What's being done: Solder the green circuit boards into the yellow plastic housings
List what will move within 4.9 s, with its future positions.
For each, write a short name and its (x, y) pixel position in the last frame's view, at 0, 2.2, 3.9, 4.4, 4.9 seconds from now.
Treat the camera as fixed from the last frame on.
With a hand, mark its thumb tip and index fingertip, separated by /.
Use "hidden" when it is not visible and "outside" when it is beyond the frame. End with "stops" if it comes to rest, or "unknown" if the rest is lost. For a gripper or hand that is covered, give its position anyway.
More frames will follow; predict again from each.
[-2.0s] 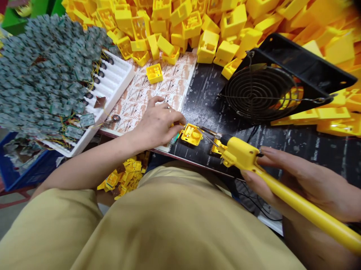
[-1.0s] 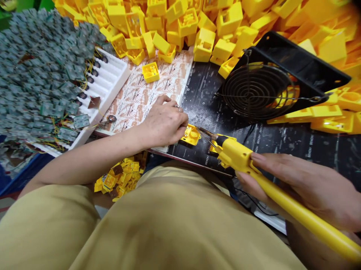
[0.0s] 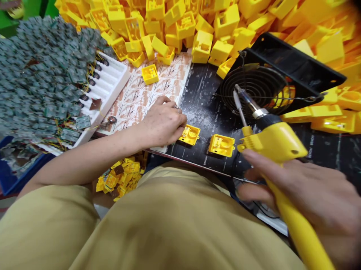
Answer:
yellow plastic housing: hidden (175, 63) (181, 72) (183, 102) (197, 128)
left hand: (182, 127)/(178, 130) (184, 68)/(174, 53) (184, 83)/(181, 61) (183, 115)/(186, 92) (192, 139)/(202, 119)

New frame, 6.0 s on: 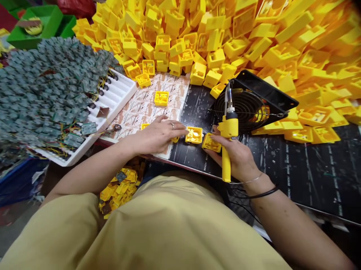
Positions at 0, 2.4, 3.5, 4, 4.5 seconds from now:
yellow soldering gun: (228, 130) (207, 114) (195, 125) (208, 126) hidden
yellow plastic housing: (212, 143) (232, 150) stops
yellow plastic housing: (175, 138) (191, 142) (192, 149) (192, 144) (193, 145)
yellow plastic housing: (145, 127) (145, 127) (173, 140) (180, 140) (179, 141)
green circuit board: hidden (164, 119) (153, 143) hidden hidden
left hand: (168, 139)/(184, 131) (158, 99)/(166, 101) (167, 124)/(161, 126) (166, 138)/(168, 138) (170, 134)/(170, 135)
right hand: (207, 150)/(209, 137) (178, 142)/(189, 128) (174, 153)/(182, 136) (190, 154)/(191, 142) unknown

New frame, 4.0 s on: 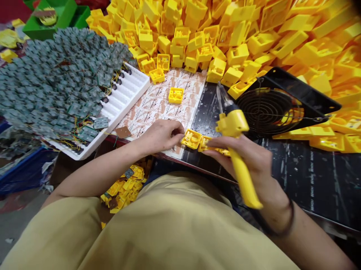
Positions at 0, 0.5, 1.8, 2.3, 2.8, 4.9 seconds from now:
yellow soldering gun: (233, 126) hidden hidden hidden (241, 161) (224, 128)
yellow plastic housing: (192, 139) (191, 140) (189, 139) (190, 140) (188, 141) (190, 126)
green circuit board: hidden hidden hidden (170, 144) hidden (175, 129)
left hand: (180, 136)/(182, 136) (184, 132)/(183, 133) (183, 135)/(186, 130) (184, 134)/(183, 134) (180, 139)/(179, 143) (112, 136)/(123, 134)

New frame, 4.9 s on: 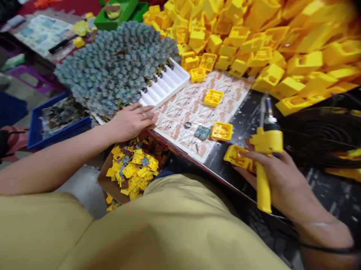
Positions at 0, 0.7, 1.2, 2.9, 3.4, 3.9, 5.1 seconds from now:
yellow soldering gun: (266, 143) (270, 144) hidden hidden hidden (316, 197) hidden
yellow plastic housing: (222, 131) (222, 131) (222, 130) (225, 132) (235, 129) stops
left hand: (145, 123)/(154, 124) (198, 146)/(199, 145) (214, 126)/(213, 128) (215, 127)/(213, 129) (213, 145)/(209, 143) (233, 142)/(226, 143) (234, 142)/(222, 142)
right hand: (238, 167)/(241, 157) (237, 164)/(247, 152) unknown

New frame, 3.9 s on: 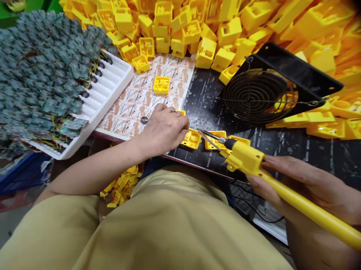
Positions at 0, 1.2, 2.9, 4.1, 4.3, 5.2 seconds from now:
yellow soldering gun: (246, 159) hidden (241, 128) (243, 166) (241, 165) (233, 163)
left hand: (185, 128)/(182, 130) (186, 127)/(179, 130) (160, 121)/(159, 118) (180, 130)/(173, 133) stops

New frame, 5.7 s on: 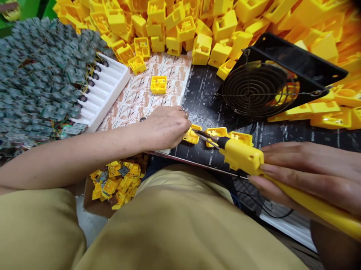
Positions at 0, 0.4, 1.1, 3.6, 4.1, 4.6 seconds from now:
yellow soldering gun: (244, 157) (250, 140) (258, 119) hidden (224, 127) (221, 129)
yellow plastic housing: (217, 137) (217, 137) (217, 137) hidden (203, 142) (205, 142)
yellow plastic housing: (159, 85) (159, 85) (159, 85) (158, 89) (182, 139) (186, 137)
left hand: (182, 130)/(175, 133) (181, 130)/(174, 133) (182, 129)/(185, 120) (162, 102)/(166, 78) (183, 151)/(191, 128) unknown

